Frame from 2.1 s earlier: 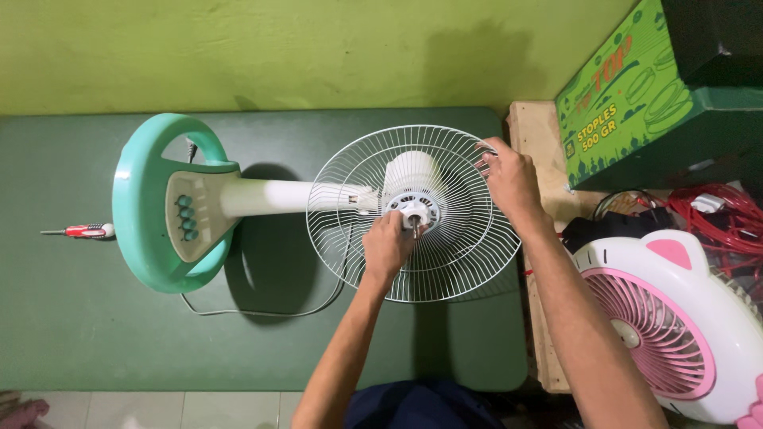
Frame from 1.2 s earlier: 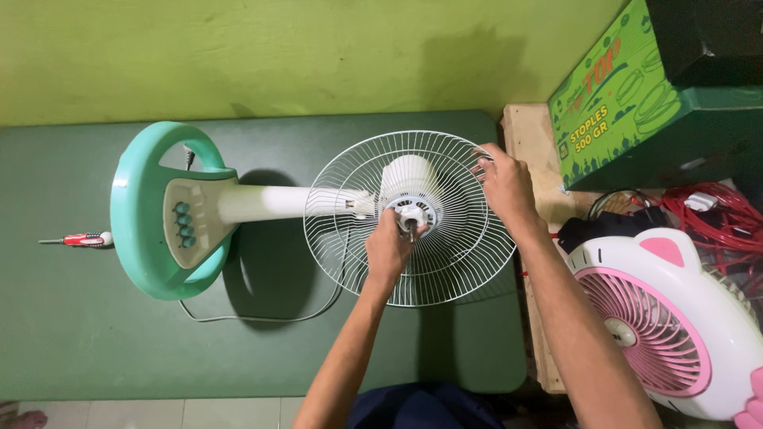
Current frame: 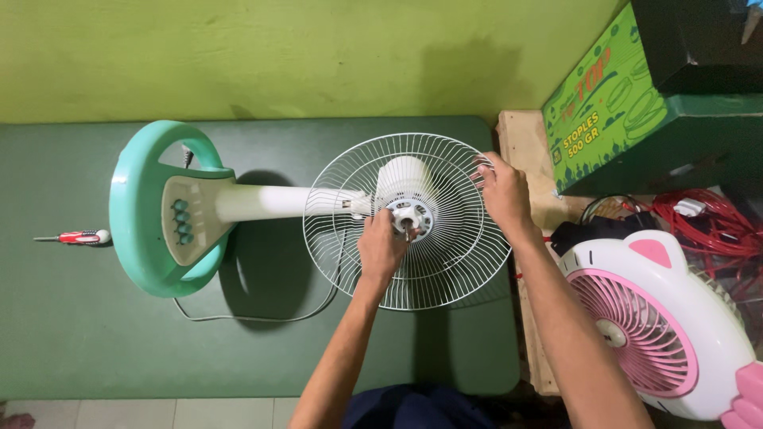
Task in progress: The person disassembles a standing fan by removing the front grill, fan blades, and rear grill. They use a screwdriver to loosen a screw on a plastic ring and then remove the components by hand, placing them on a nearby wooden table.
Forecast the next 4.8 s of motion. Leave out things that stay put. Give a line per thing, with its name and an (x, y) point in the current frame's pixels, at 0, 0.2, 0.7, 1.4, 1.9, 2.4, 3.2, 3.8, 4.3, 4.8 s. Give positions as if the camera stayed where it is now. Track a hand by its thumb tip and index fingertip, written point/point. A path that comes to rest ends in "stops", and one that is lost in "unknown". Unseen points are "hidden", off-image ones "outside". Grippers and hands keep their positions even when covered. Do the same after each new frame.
left hand: (419, 234)/(393, 220) (407, 238)/(404, 205) (423, 227)/(394, 219) (424, 225)/(395, 218) (417, 224)/(394, 213) (414, 227)/(395, 213) (422, 238)/(387, 227) (404, 234)/(407, 207) stops

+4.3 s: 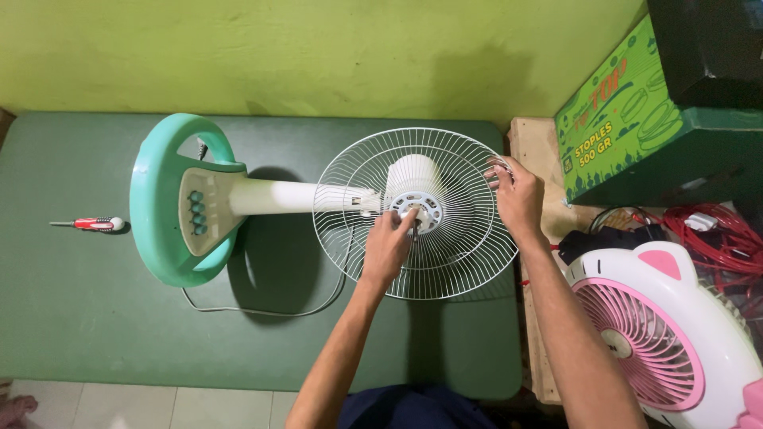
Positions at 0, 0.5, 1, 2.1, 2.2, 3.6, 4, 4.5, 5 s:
white plastic lock nut: (415, 218) (416, 218) (415, 219) (414, 221) (417, 224) (411, 251) (381, 246) (273, 256) outside
left hand: (409, 239)/(414, 212) (414, 236)/(410, 210) (414, 232)/(421, 210) (413, 231)/(419, 213) (412, 230)/(415, 214) (409, 252)/(409, 237) (371, 245)/(375, 231) (286, 253)/(276, 237) (19, 375)/(8, 355)
right hand: (496, 166)/(489, 159) (497, 167)/(490, 160) (495, 167)/(488, 160) (495, 168)/(488, 161) (495, 167)/(488, 159) (496, 172)/(491, 166) (487, 172)/(505, 147) (296, 237)/(290, 217) (29, 395)/outside

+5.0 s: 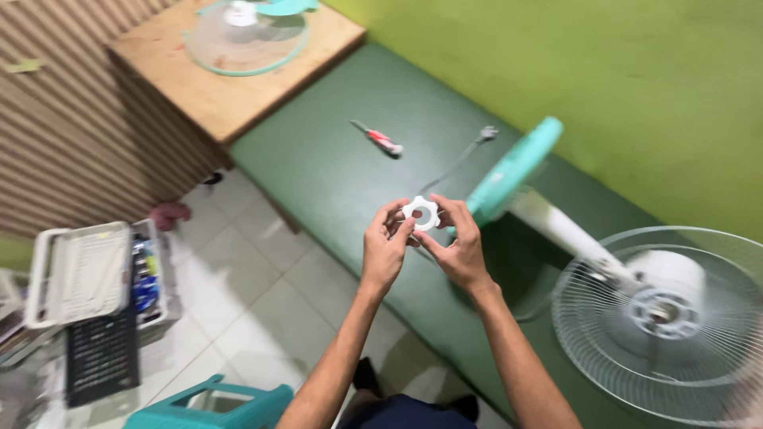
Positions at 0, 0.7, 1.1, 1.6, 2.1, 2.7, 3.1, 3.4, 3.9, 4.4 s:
white plastic lock nut: (421, 214) (234, 142) (221, 54) outside outside outside outside outside outside outside
left hand: (411, 218)/(407, 199) (249, 159)/(247, 147) (208, 90)/(211, 85) (184, 33)/(186, 25) (213, 8)/outside (230, 15)/(228, 7) (233, 18)/(230, 8) (229, 13)/outside (238, 13)/(238, 3) (276, 46)/(282, 33)
right hand: (415, 236)/(431, 197) (249, 167)/(253, 130) (238, 82)/(251, 65) (235, 14)/outside (230, 24)/(243, 9) (231, 20)/(246, 7) (232, 20)/(245, 9) (232, 21)/(247, 13) (251, 17)/(254, 16) (303, 40)/(304, 36)

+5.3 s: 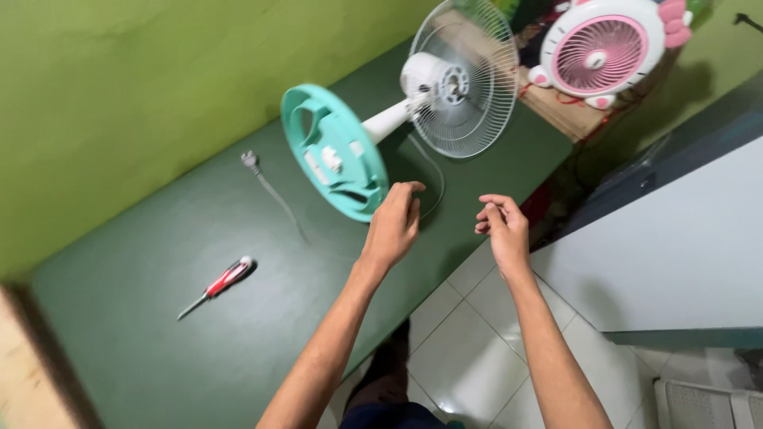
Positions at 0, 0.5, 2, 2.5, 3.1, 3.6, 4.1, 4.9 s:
white wire rear fan grill: (454, 86) (454, 86) (450, 83) (451, 84) (456, 96) (456, 108) (462, 96) (353, 109)
left hand: (416, 203)/(419, 188) (440, 125)/(448, 110) (469, 95)/(470, 100) (465, 96)/(471, 103) (466, 95)/(472, 103) (464, 108)/(461, 114) (476, 80)/(468, 88) (346, 181)/(294, 180)
right hand: (490, 205)/(482, 201) (512, 130)/(503, 131) (501, 61)/(495, 61) (500, 60)/(492, 59) (501, 68)/(493, 69) (505, 79)/(497, 80) (513, 60)/(504, 63) (412, 46)/(398, 40)

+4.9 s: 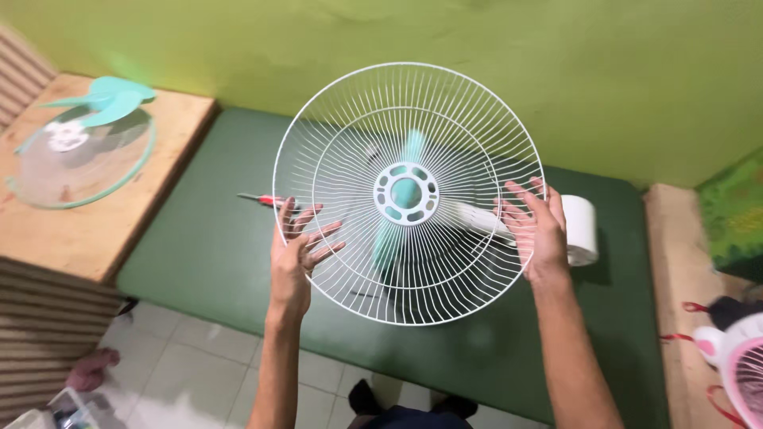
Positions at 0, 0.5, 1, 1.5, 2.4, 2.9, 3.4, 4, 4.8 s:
white wire rear fan grill: (407, 193) (209, 210) (55, 207) outside outside (3, 130) (11, 137) (24, 136) (9, 131)
left hand: (305, 232)/(292, 195) (71, 279)/(69, 255) outside outside outside outside outside outside outside
right hand: (531, 196)/(534, 180) (333, 179)/(335, 170) (166, 168)/(174, 165) (101, 145)/(115, 135) (22, 97)/(32, 88) (18, 106)/(34, 96) (11, 114)/(32, 104) (21, 118)/(46, 109) (49, 106)/(76, 104)

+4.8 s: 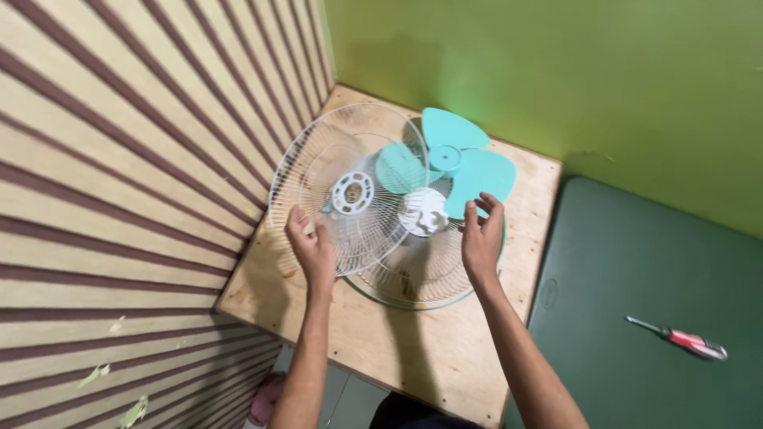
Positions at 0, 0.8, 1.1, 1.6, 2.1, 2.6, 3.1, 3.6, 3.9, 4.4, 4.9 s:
left hand: (321, 225)/(297, 208) (624, 330)/(601, 340) outside outside outside outside outside outside outside outside outside
right hand: (471, 204)/(482, 195) (762, 384)/(732, 389) outside outside outside outside outside outside outside outside outside

